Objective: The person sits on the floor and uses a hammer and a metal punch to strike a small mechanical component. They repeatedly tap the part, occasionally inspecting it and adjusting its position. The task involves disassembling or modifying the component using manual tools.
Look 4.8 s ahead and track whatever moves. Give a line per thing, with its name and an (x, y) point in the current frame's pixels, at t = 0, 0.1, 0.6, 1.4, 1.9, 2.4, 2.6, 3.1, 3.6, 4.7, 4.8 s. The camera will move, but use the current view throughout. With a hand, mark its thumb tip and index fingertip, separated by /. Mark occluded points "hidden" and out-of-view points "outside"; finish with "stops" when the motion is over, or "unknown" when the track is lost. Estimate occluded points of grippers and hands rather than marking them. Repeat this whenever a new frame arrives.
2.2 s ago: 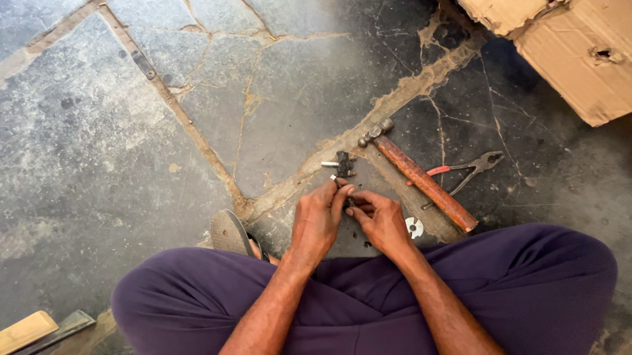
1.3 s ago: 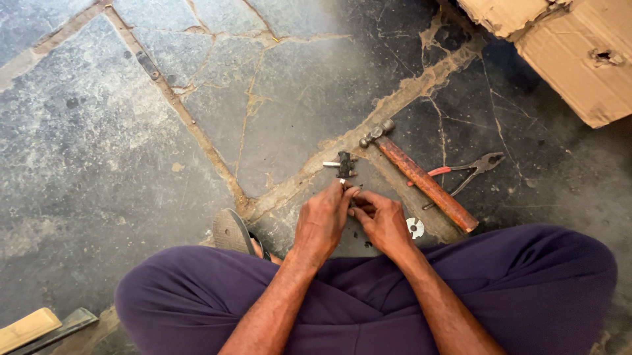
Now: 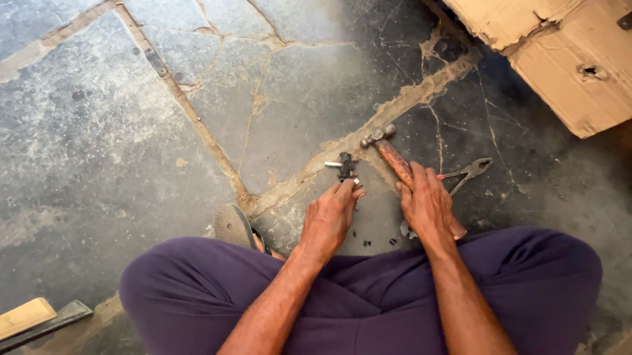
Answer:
ball-peen hammer with wooden handle: (410, 177) (408, 172) (401, 220) (464, 236) (429, 231) (442, 230) (440, 231) (426, 233) (387, 212) (425, 222) (432, 222)
thin metal punch: (354, 188) (352, 187) (354, 188) (356, 190) (355, 184) (335, 179) (335, 180) (337, 179) hidden (337, 175) (333, 175)
left hand: (361, 192)/(352, 191) (360, 192)/(351, 190) (361, 193)/(350, 192) (362, 193)/(355, 190) (360, 195)/(351, 193) (343, 179)/(336, 179) (346, 181)/(334, 183) (346, 181)/(335, 183) (349, 185)/(341, 183) (343, 179)/(337, 180) (341, 177)/(333, 181)
right hand: (399, 183)/(414, 159) (402, 176)/(417, 153) (412, 248)/(417, 198) (447, 249)/(469, 189) (436, 259)/(450, 206) (443, 257)/(458, 206) (439, 256)/(455, 205) (426, 257)/(443, 202) (400, 239)/(399, 178) (430, 244)/(444, 192) (435, 245)/(449, 192)

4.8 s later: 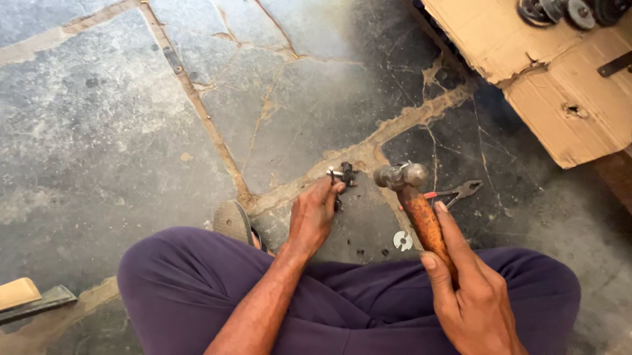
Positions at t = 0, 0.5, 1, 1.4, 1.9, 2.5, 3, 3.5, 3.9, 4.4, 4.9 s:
ball-peen hammer with wooden handle: (428, 229) (424, 229) (387, 219) (408, 221) (407, 218) (427, 221) (416, 223) (388, 216) (490, 221) (417, 214) (433, 208)
thin metal punch: (333, 183) (335, 184) (341, 187) (345, 189) (342, 188) (331, 184) (336, 187) (340, 190) (341, 189) (339, 185) (325, 184)
right hand: (428, 254)/(444, 205) (424, 255)/(441, 207) (391, 247)/(396, 195) (417, 244)/(434, 191) (409, 245)/(419, 200) (426, 245)/(443, 198) (413, 245)/(430, 196) (391, 244)/(398, 193) (452, 236)/(490, 175) (416, 238)/(430, 189) (429, 233)/(445, 192)

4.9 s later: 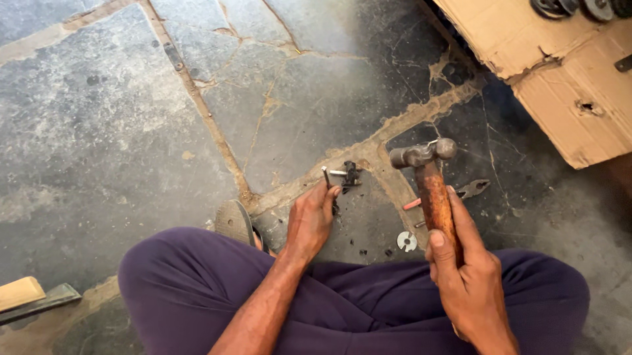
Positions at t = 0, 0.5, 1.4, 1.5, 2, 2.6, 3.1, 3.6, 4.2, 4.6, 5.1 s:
ball-peen hammer with wooden handle: (437, 209) (430, 215) (392, 220) (386, 218) (418, 219) (419, 216) (407, 220) (411, 227) (413, 198) (394, 193) (390, 194)
thin metal punch: (328, 182) (334, 188) (341, 197) (340, 197) (340, 196) (329, 189) (337, 194) (342, 197) (332, 188) (293, 167) (368, 217)
left hand: (338, 188)/(331, 190) (338, 193)/(330, 196) (345, 200)/(338, 196) (344, 200)/(338, 196) (343, 200)/(336, 197) (336, 191)/(330, 193) (339, 198)/(334, 192) (342, 200)/(336, 195) (332, 192)/(326, 195) (296, 175)/(296, 185) (348, 221)/(335, 206)
right hand: (433, 234)/(451, 192) (427, 242)/(445, 198) (395, 249)/(400, 196) (394, 249)/(398, 195) (403, 245)/(414, 193) (420, 243)/(435, 203) (407, 246)/(422, 198) (416, 259)/(440, 201) (408, 222)/(424, 178) (387, 201)/(400, 172) (380, 206)/(390, 180)

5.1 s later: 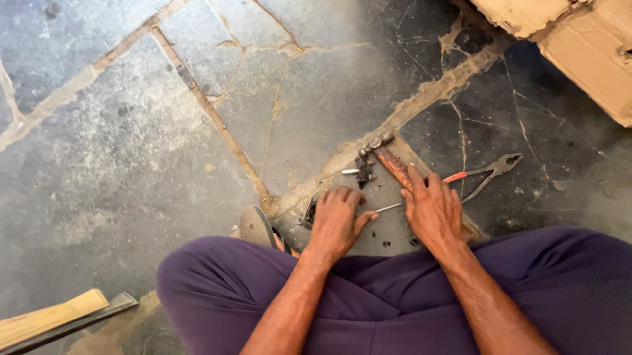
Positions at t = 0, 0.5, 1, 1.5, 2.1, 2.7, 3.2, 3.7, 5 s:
square metal housing: (310, 213) (346, 207) (376, 196) (376, 181) (370, 195) (366, 196) (356, 209) hidden hidden
small orange coil spool: hidden hidden hidden hidden hidden (395, 186) (404, 190) (386, 198) (387, 200)
black plastic terminal cap: hidden hidden hidden hidden (387, 195) (409, 182) (418, 183) (402, 194) (406, 196)
left hand: (370, 214)/(355, 199) (336, 214)/(331, 193) (364, 203)/(363, 187) (373, 214)/(368, 179) (380, 225)/(376, 180) (367, 214)/(359, 180) (362, 216)/(343, 175) (385, 208)/(386, 185) (383, 209)/(386, 186)
right hand: (404, 194)/(411, 167) (395, 195)/(406, 165) (378, 220)/(380, 188) (388, 207)/(389, 183) (385, 204)/(389, 184) (414, 183)/(404, 178) (425, 187)/(410, 177) (407, 200)/(399, 182) (409, 205)/(397, 185)

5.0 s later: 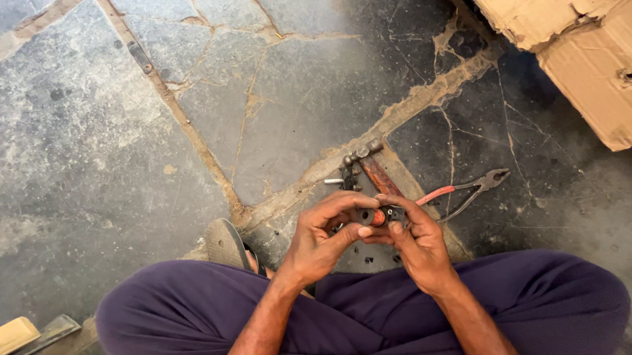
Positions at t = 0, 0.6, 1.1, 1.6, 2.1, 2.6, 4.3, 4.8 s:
small orange coil spool: (372, 217) (357, 201) (366, 203) (368, 217) (358, 222) (341, 222) (370, 201) hidden
black plastic terminal cap: (393, 214) (373, 209) (385, 204) (384, 217) (376, 224) (399, 221) hidden hidden
left hand: (368, 230)/(373, 203) (344, 195)/(361, 191) (362, 212)/(365, 197) (371, 232)/(367, 213) (367, 228)/(360, 215) (334, 206)/(335, 201) (362, 195)/(373, 182) unknown
right hand: (394, 222)/(381, 198) (381, 217)/(368, 205) (399, 207)/(377, 207) (392, 223)/(379, 205) (388, 224)/(365, 205) (412, 213)/(385, 199) (371, 216)/(380, 199) unknown

